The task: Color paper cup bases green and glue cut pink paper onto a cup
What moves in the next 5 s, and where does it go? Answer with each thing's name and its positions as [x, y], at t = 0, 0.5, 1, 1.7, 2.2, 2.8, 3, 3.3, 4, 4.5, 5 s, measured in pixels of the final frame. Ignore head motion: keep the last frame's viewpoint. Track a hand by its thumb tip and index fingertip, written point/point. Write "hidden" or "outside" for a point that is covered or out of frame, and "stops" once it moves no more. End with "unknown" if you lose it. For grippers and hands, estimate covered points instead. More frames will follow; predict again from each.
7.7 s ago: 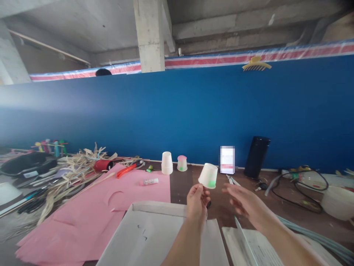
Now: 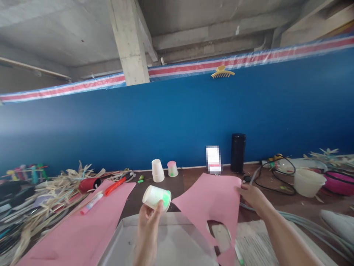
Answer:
pink paper sheet with round cutout: [213, 203] [207, 200] [188, 207] [188, 207] [188, 207] [188, 207] [188, 207] [196, 195] [205, 196] [213, 195] [216, 190]
black scissors: [192, 190] [192, 190] [186, 188] [182, 187] [183, 174] [232, 192] [246, 203] stops
right hand: [232, 186]/[238, 191] [216, 189]/[216, 184] [175, 209]/[173, 215] [185, 203]/[187, 196] [195, 178]/[196, 183] [230, 203]/[227, 199] [220, 201]/[223, 190] [224, 193]/[228, 185] [232, 201]/[241, 194] [240, 207]/[241, 199] unknown

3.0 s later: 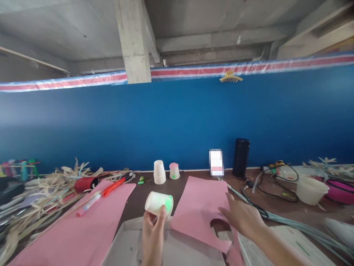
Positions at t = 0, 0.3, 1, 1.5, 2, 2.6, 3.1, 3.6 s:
white paper cup with green patch: [159, 204] [162, 204] [162, 205] [162, 205] [162, 205] [166, 206] [205, 186] [206, 197]
pink paper sheet with round cutout: [204, 208] [207, 200] [215, 201] [223, 200] [224, 195] [232, 193] stops
white marker with green end: [243, 250] [243, 250] [243, 250] [243, 250] [243, 250] [243, 250] [243, 250] [242, 236]
left hand: [163, 206]/[159, 204] [166, 207]/[161, 202] [165, 208]/[160, 202] [163, 208]/[160, 204] [164, 208]/[160, 203] [170, 207]/[163, 202] [208, 191]/[202, 183] [208, 204]/[202, 192]
right hand: [225, 207]/[227, 195] [228, 198]/[232, 190] [238, 207]/[246, 200] [247, 214]/[247, 205] unknown

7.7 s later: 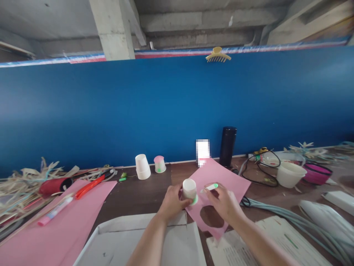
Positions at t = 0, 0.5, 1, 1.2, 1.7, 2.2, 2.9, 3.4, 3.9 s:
white marker with green end: [210, 188] [210, 187] [209, 187] [209, 187] [208, 187] [207, 190] [203, 196] [198, 200] [194, 204]
left hand: [192, 201]/[187, 187] [189, 189]/[193, 184] [191, 189]/[193, 190] stops
right hand: [208, 188]/[205, 189] [207, 188]/[205, 191] [206, 189]/[205, 191] [206, 188]/[206, 192] [204, 189]/[206, 194] [203, 191]/[205, 195] [200, 198]/[200, 202] [195, 201]/[194, 206] [190, 203]/[187, 204]

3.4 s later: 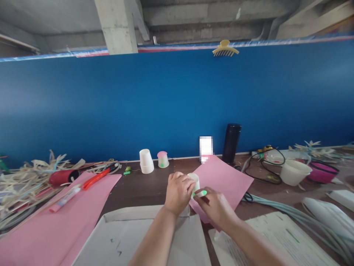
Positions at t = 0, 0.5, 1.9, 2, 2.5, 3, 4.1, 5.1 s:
white marker with green end: [201, 194] [197, 198] [219, 179] [219, 179] [218, 179] [217, 179] [212, 180] [209, 178]
left hand: [193, 182]/[196, 186] [193, 182]/[196, 185] [196, 183]/[197, 183] [196, 183]/[197, 182] [202, 185]/[184, 167] [202, 184]/[198, 180] [196, 182]/[197, 188] [195, 182]/[198, 187]
right hand: [198, 195]/[197, 199] [193, 196]/[190, 197] [215, 179]/[212, 180] [215, 180]/[213, 180] [215, 179]/[213, 179] [213, 179]/[211, 182] [208, 181]/[210, 189] [206, 179]/[206, 184]

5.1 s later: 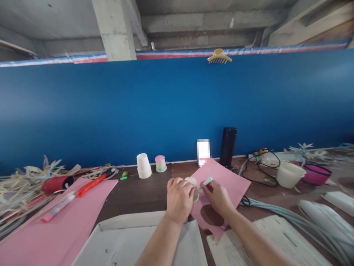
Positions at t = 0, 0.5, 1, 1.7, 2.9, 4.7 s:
white paper cup with green patch: [193, 188] [192, 188] [193, 188] [173, 177] [163, 181] [163, 181]
pink paper sheet with round cutout: [219, 182] [219, 182] [219, 182] [210, 191] [213, 189] [251, 204]
white marker with green end: [206, 182] [205, 182] [211, 180] [230, 179] [249, 183] hidden
left hand: [193, 187]/[195, 192] [193, 187]/[195, 192] [194, 187]/[196, 191] [173, 178]/[175, 175] [240, 250]/[224, 227] [210, 179]/[208, 180]
right hand: [203, 183]/[203, 188] [202, 183]/[201, 186] [205, 180]/[204, 178] [224, 177]/[221, 172] [243, 182]/[248, 178] unknown

